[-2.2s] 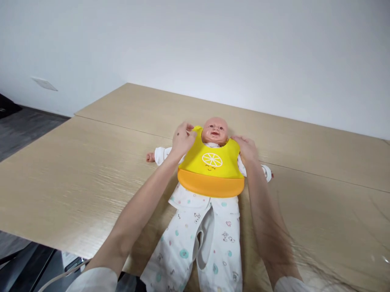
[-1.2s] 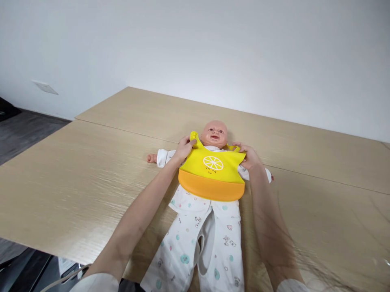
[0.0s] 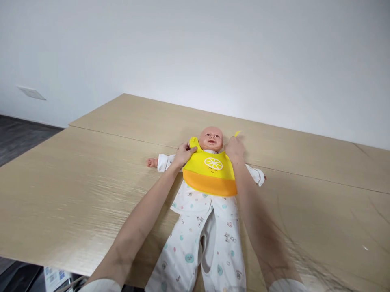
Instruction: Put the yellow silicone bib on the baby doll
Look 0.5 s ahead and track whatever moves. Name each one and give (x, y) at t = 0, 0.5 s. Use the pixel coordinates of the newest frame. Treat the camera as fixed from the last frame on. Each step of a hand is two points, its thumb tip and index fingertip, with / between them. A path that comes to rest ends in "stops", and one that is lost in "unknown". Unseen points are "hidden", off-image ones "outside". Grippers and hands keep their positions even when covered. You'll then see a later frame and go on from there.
left hand: (198, 148)/(193, 149) (191, 145)/(185, 144)

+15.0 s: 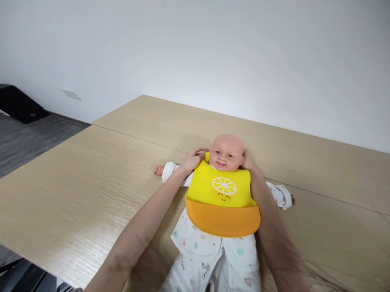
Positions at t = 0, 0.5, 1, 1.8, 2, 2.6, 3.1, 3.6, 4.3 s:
right hand: (232, 154)/(226, 152) (232, 157)/(227, 156) (231, 159)/(226, 148) (232, 158)/(229, 150) (232, 157)/(229, 152) (231, 163)/(228, 151) (231, 164)/(229, 148) unknown

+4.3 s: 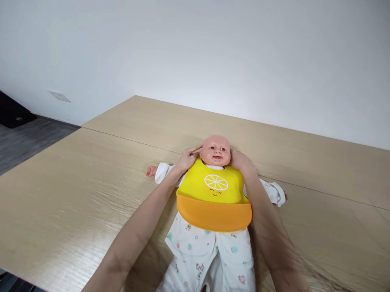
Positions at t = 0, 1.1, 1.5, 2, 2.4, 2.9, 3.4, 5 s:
baby doll in white pajamas: (211, 236) (210, 242) (210, 242) (210, 242) (210, 242) (210, 228) (207, 232) (206, 231)
left hand: (201, 154)/(205, 147) (199, 155)/(195, 147) (193, 162)/(191, 154) (188, 164)/(189, 157) unknown
right hand: (227, 159)/(224, 154) (235, 174)/(235, 165) (209, 226)/(207, 211) (209, 222)/(204, 217) (262, 200)/(254, 193) (265, 192)/(262, 185) (259, 200)/(254, 187) unknown

